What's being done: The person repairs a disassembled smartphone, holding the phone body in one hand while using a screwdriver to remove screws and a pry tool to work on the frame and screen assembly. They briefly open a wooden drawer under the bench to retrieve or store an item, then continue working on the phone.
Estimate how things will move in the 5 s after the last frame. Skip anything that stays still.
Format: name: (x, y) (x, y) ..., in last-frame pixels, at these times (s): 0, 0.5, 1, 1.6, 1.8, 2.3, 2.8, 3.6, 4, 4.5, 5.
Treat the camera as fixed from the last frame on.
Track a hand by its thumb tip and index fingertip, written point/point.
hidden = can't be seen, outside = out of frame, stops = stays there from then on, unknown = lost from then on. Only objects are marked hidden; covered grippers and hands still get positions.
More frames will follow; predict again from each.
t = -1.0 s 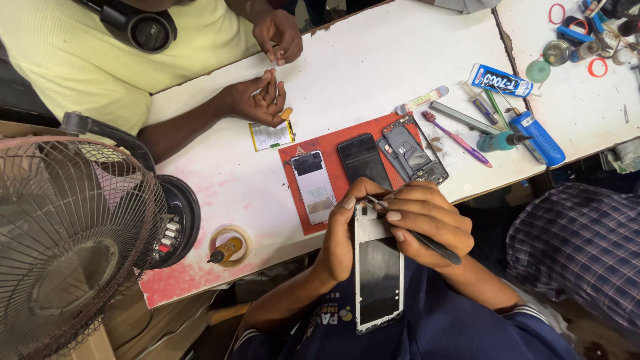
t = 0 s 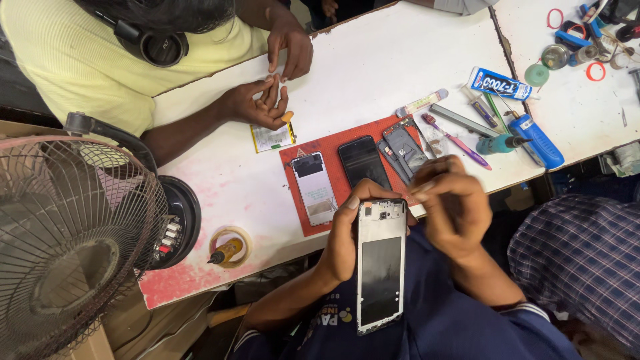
black metal tweezers: (440, 205) (462, 243) (431, 233) (426, 230) (427, 231) (427, 230) (423, 232) (417, 239) (409, 271) (414, 268) (412, 265)
left hand: (354, 195)/(391, 201) (352, 193)/(400, 200) (363, 185)/(412, 197) (366, 191)/(411, 198) (367, 192)/(408, 203) (368, 193)/(404, 205) (368, 191)/(399, 212) (361, 188)/(404, 204) stops
right hand: (418, 190)/(430, 188) (437, 236)/(429, 213) (412, 242)/(414, 227) (409, 224)/(416, 216) (409, 226)/(416, 218) (411, 225)/(416, 217) (407, 230)/(412, 223) (403, 242)/(404, 239) (397, 268)/(397, 262) (396, 268)/(397, 263) (400, 266)/(399, 258)

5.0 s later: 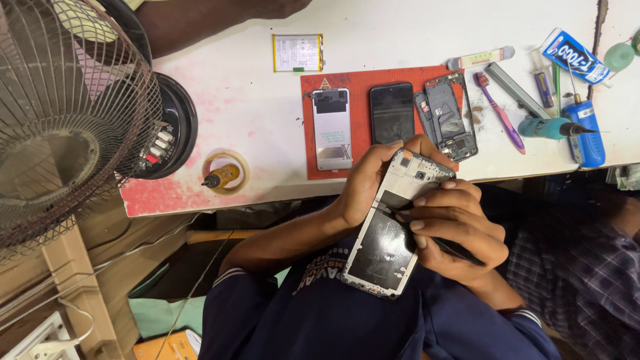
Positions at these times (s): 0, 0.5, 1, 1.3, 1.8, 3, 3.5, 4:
black metal tweezers: (428, 235) (431, 230) (432, 209) (431, 202) (440, 195) (437, 200) (437, 199) (434, 195)
left hand: (393, 142)/(438, 170) (394, 141)/(438, 169) (391, 142)/(431, 168) (390, 145)/(431, 166) (388, 141)/(423, 164) (385, 143)/(425, 167) (387, 144)/(425, 168) (385, 145)/(419, 167)
right hand: (413, 233)/(417, 225) (416, 216)/(422, 213) (419, 203)/(426, 197) (417, 196)/(427, 190) (430, 192)/(437, 183) (420, 195)/(429, 185) (419, 192)/(429, 185) (419, 188)/(428, 180)

